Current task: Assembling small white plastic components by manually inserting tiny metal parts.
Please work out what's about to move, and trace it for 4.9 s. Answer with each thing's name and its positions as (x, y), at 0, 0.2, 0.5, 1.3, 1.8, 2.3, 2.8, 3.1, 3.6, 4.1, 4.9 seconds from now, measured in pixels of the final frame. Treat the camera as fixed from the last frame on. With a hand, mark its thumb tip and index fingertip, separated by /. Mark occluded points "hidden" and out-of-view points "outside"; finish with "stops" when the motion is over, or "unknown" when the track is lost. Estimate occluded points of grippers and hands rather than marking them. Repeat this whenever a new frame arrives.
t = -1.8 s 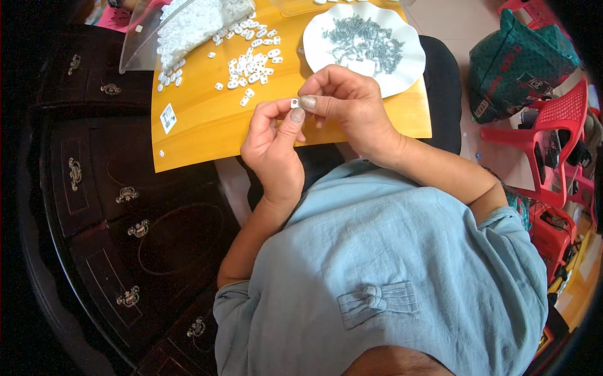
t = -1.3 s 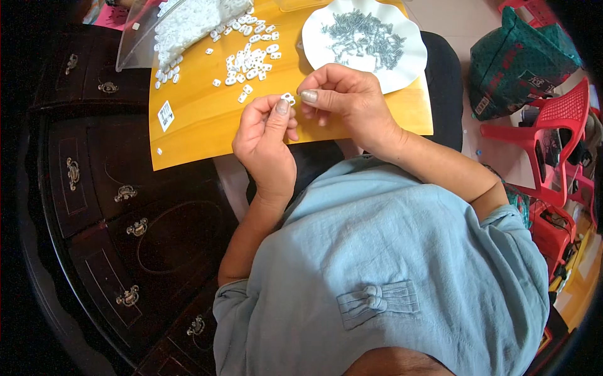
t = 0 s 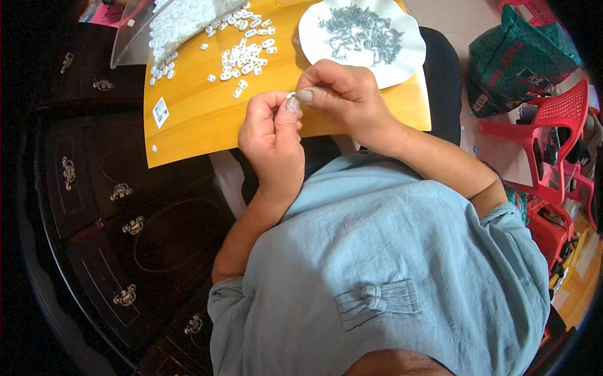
white two-hole plastic insert: (291, 96) (288, 83) (298, 80) (289, 90) (267, 94) (282, 98) (286, 103) (278, 107) (276, 103) (223, 80) (245, 53)
left hand: (290, 99)/(291, 102) (288, 87)/(289, 90) (294, 83)/(298, 85) (289, 93)/(289, 94) (261, 97)/(267, 99) (275, 101)/(282, 102) (283, 104)/(286, 110) (276, 108)/(278, 114) (272, 105)/(275, 108) (214, 85)/(220, 79) (230, 58)/(245, 51)
right hand: (304, 93)/(306, 93) (303, 83)/(304, 82) (311, 79)/(308, 74) (301, 90)/(304, 86) (352, 91)/(342, 77) (343, 93)/(331, 83) (306, 95)/(300, 90) (289, 106)/(290, 102) (281, 37)/(278, 32) (260, 81)/(253, 76) (264, 109)/(264, 102)

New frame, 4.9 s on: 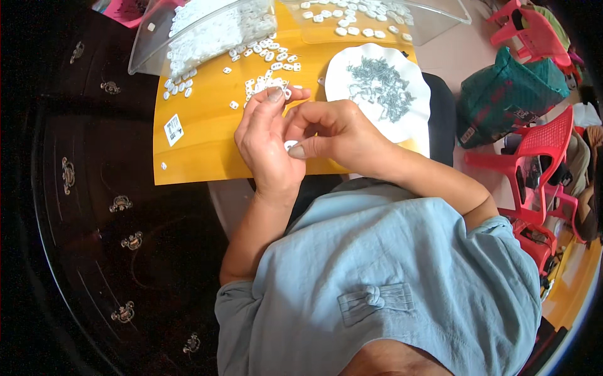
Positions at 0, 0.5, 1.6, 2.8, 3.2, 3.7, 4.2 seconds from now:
white two-hole plastic insert: (285, 92) (315, 109) (324, 106) (336, 138) (337, 140) (338, 136) (342, 122)
white oval plastic shell: (291, 146) (330, 96) (329, 98) (336, 132) (338, 137) (336, 131) (342, 118)
left hand: (271, 95)/(283, 89) (308, 110)/(309, 109) (319, 108)/(318, 105) (352, 145)/(336, 122) (357, 149)/(340, 129) (349, 143)/(335, 122) (345, 146)/(328, 123)
right hand: (296, 147)/(296, 141) (340, 95)/(335, 99) (339, 97)/(334, 104) (348, 130)/(344, 137) (348, 134)/(347, 142) (348, 124)/(344, 136) (359, 110)/(353, 109)

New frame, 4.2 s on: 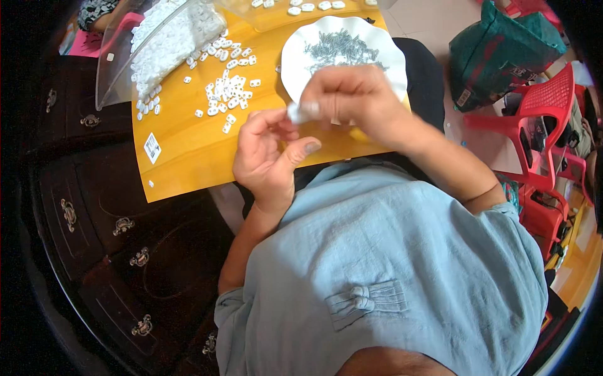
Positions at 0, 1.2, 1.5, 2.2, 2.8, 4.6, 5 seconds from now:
left hand: (309, 137)/(284, 117) (258, 141)/(253, 135) (259, 140)/(255, 134) (262, 139)/(257, 136) (263, 138)/(258, 136) (237, 144)/(240, 141) (195, 114)/(196, 105)
right hand: (311, 97)/(307, 96) (339, 71)/(332, 65) (343, 70)/(335, 64) (334, 77)/(324, 67) (336, 58)/(329, 58) (272, 138)/(259, 134) (273, 144)/(263, 145)

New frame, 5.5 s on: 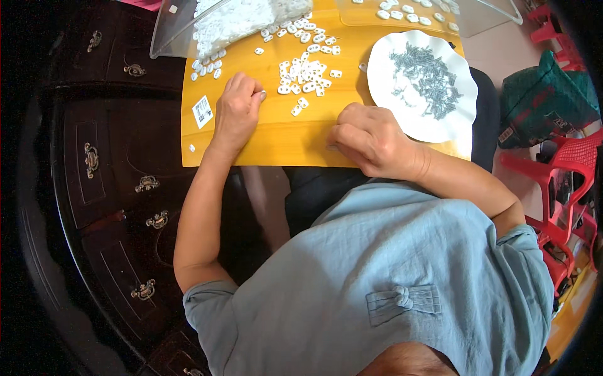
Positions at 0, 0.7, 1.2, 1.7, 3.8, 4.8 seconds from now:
white two-hole plastic insert: (285, 100) (314, 121) (344, 122) (348, 123) (336, 126) (311, 121)
left hand: (260, 94)/(256, 92) (307, 120)/(309, 113) (339, 123)/(339, 114) (343, 124)/(342, 116) (332, 127)/(335, 128) (306, 123)/(309, 123)
right hand: (343, 142)/(340, 141) (340, 119)/(341, 124) (358, 119)/(360, 124) (362, 120)/(367, 120) (362, 121)/(359, 113) (329, 46)/(328, 41)

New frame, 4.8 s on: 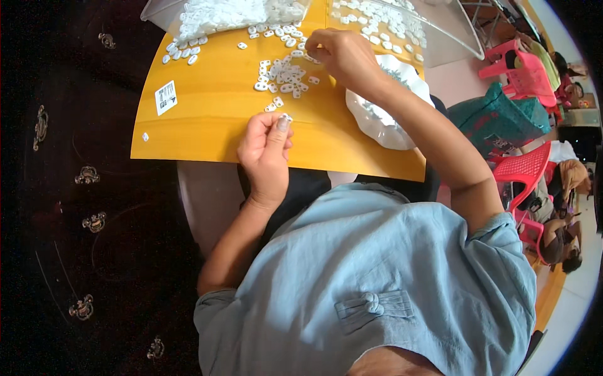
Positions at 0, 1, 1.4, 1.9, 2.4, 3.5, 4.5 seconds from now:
white two-hole plastic insert: (286, 118) (308, 114) (337, 113) (343, 113) (345, 117) (355, 123) (370, 151)
white oval plastic shell: hidden (335, 108) (357, 106) (359, 107) (359, 112) (361, 116) (370, 145)
left hand: (282, 120)/(284, 120) (301, 113)/(304, 116) (333, 112)/(332, 114) (339, 114)/(339, 113) (341, 119)/(342, 119) (354, 126)/(349, 111) (382, 163)/(368, 135)
right hand: (313, 54)/(313, 49) (341, 107)/(341, 107) (364, 107)/(359, 104) (365, 109)/(361, 106) (365, 115)/(361, 110) (370, 117)/(363, 124) (383, 141)/(375, 152)

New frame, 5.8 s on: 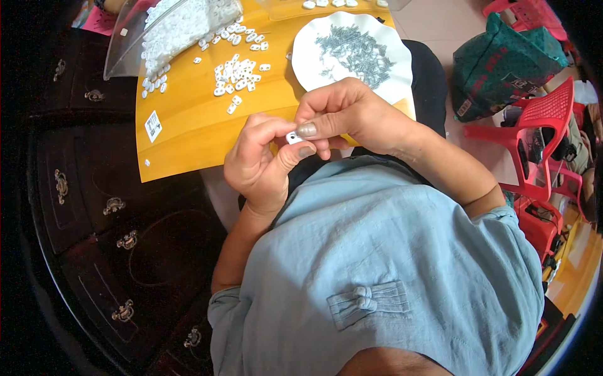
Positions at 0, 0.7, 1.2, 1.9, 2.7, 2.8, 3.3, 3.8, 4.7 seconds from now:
white two-hole plastic insert: (232, 108) (232, 108) (232, 108) (232, 108) (232, 108) (232, 108) (233, 114) (235, 121) (263, 109)
left hand: (312, 144)/(289, 121) (255, 132)/(250, 124) (282, 125)/(278, 117) (340, 99)/(338, 93) (241, 123)/(233, 119) (238, 116)/(228, 111) (229, 110)/(228, 109) (229, 122)/(226, 121) (259, 110)/(261, 108)
right hand: (302, 126)/(304, 136) (347, 2)/outside (359, 61)/(356, 55) (355, 91)/(346, 77) (277, 127)/(281, 123) (278, 130)/(281, 127) (283, 138)/(283, 134) (265, 121)/(267, 124) (273, 104)/(271, 103)

